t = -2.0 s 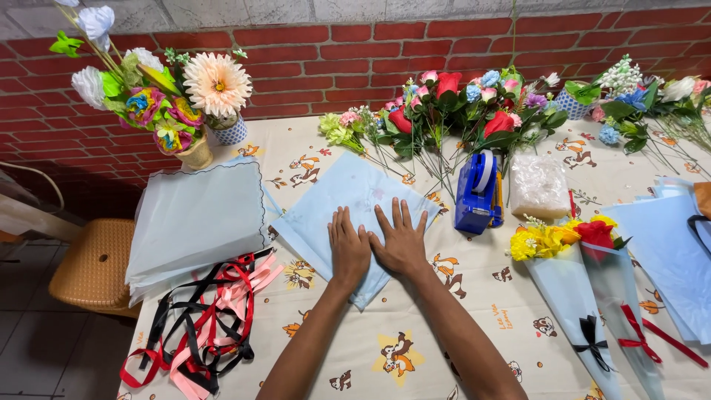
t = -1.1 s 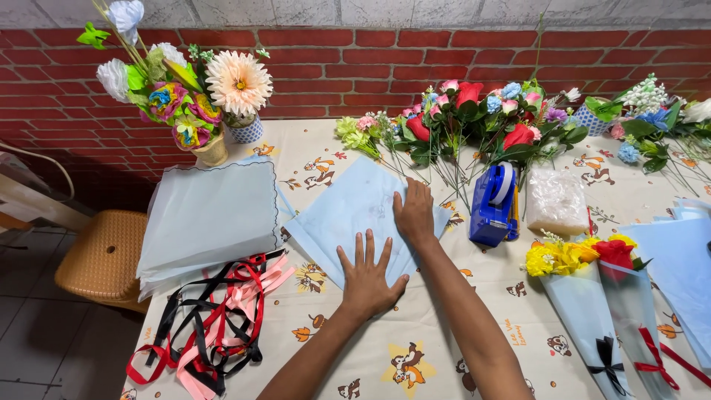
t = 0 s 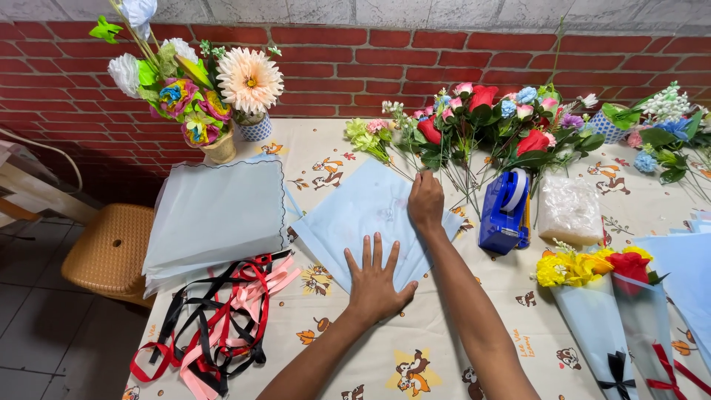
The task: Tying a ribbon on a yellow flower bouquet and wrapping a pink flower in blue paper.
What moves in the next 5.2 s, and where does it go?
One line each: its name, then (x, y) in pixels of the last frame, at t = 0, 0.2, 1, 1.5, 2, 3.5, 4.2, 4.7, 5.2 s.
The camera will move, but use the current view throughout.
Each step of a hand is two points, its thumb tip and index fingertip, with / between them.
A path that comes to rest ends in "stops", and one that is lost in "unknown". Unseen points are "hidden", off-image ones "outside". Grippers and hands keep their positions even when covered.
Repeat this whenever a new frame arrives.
white baby's breath sprig: (403, 131) (397, 124) (374, 183) (367, 183) (366, 180) (364, 179) (367, 178) (357, 183) (361, 187)
pink carnation stem: (383, 136) (383, 136) (383, 136) (383, 136) (383, 136) (383, 136) (392, 140) (409, 137) (371, 162)
left hand: (417, 283)/(397, 243) (417, 282)/(398, 243) (378, 241)/(385, 232) (376, 216)/(380, 211) (372, 216)/(375, 214) (373, 215)/(375, 213) (375, 215)/(378, 214) (373, 214)/(375, 213) (381, 215)/(380, 212)
right hand: (419, 177)/(418, 180) (416, 177)/(416, 179) (399, 231)/(391, 234) (381, 238)/(377, 242) (376, 239)/(374, 246) (409, 207)/(407, 205) (425, 186)/(422, 182) (424, 198)/(423, 193) (392, 226)/(389, 223)

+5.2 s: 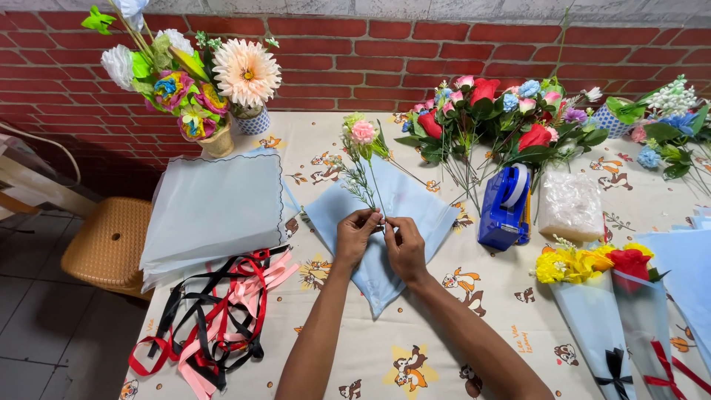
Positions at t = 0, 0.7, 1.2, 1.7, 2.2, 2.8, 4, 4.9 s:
white baby's breath sprig: (359, 184) (356, 183) (346, 179) (346, 178) (347, 180) (356, 181) (354, 185) (364, 183)
pink carnation stem: (369, 159) (364, 164) (360, 170) (355, 173) stops
right hand: (389, 224)/(386, 221) (382, 228)/(381, 224) (381, 233)/(380, 231) (381, 234)/(380, 237) (378, 235)/(378, 235) (377, 233)/(379, 232) stops

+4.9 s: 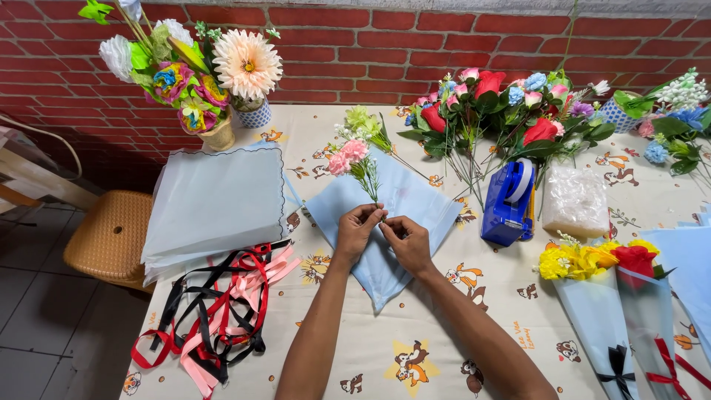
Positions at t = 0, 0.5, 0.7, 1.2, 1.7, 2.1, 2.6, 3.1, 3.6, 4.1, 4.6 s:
small blue flower stem: (448, 100) (448, 100) (448, 100) (448, 100) (448, 100) (448, 100) (436, 99) (405, 128) (402, 141) stops
right hand: (382, 224)/(383, 223) (381, 225)/(382, 223) (382, 224)/(381, 222) (380, 225)/(381, 222) (408, 205)/(407, 209) (443, 171)/(453, 167) (439, 165)/(433, 165) (423, 181)/(420, 184) (417, 191)/(417, 186) (417, 192)/(420, 187) (447, 181)/(446, 177)

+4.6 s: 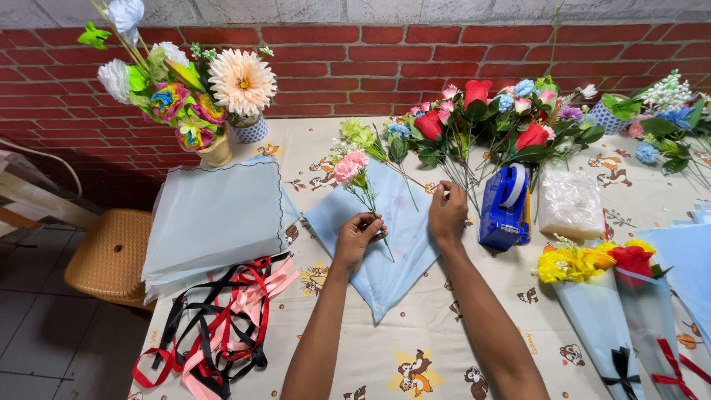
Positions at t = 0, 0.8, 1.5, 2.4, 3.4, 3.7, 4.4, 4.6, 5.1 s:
pink rosebud stem: (450, 118) (449, 120) (377, 142) (371, 167) (371, 169) (367, 170) stops
right hand: (442, 189)/(442, 185) (460, 162)/(467, 163) (397, 201)/(394, 196) (385, 224)/(387, 220) (384, 225)/(382, 220) (383, 226)/(380, 218) (379, 234)/(383, 219) (377, 232)/(379, 227) (375, 239)/(376, 231)

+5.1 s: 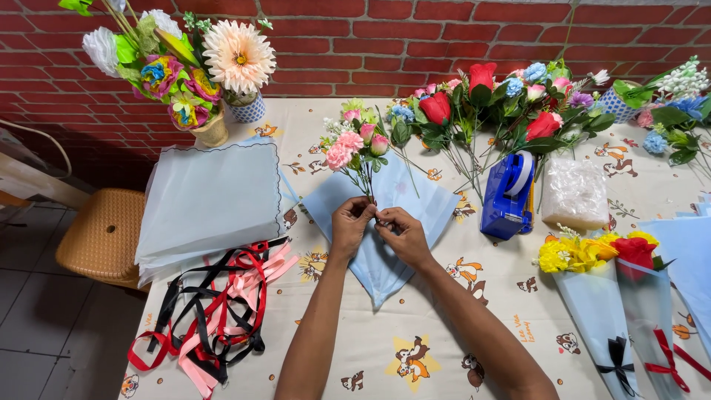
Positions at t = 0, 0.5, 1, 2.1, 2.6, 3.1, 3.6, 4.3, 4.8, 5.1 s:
white baby's breath sprig: (353, 167) (352, 167) (352, 168) (352, 167) (351, 168) (353, 168) (353, 169) (349, 174) (346, 175) (341, 177)
pink rosebud stem: (370, 150) (367, 151) (367, 150) (361, 151) (365, 151) (370, 152) (368, 154) (360, 154) (352, 155) (349, 156)

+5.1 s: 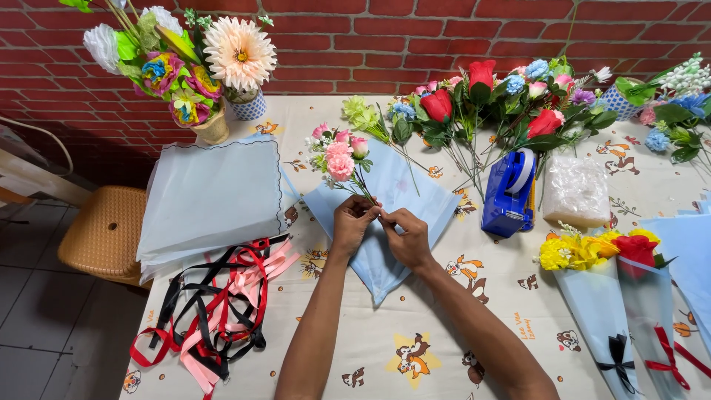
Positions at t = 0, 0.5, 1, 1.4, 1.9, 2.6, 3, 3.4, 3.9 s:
white baby's breath sprig: (342, 174) (361, 169) (358, 173) (357, 173) (349, 176) stops
pink carnation stem: (348, 174) (374, 159) (372, 161) (363, 160) (354, 161) (357, 156) stops
pink rosebud stem: (350, 153) (347, 149) (339, 154) (330, 161) (321, 163) (327, 152) stops
right hand: (381, 215)/(378, 220) (379, 220)/(379, 219) (379, 220)/(381, 216) (380, 218)/(378, 215) (382, 219)/(391, 218) (478, 148)/(475, 144) (476, 155)/(473, 148) (476, 156)/(474, 154) (467, 148)/(472, 149)

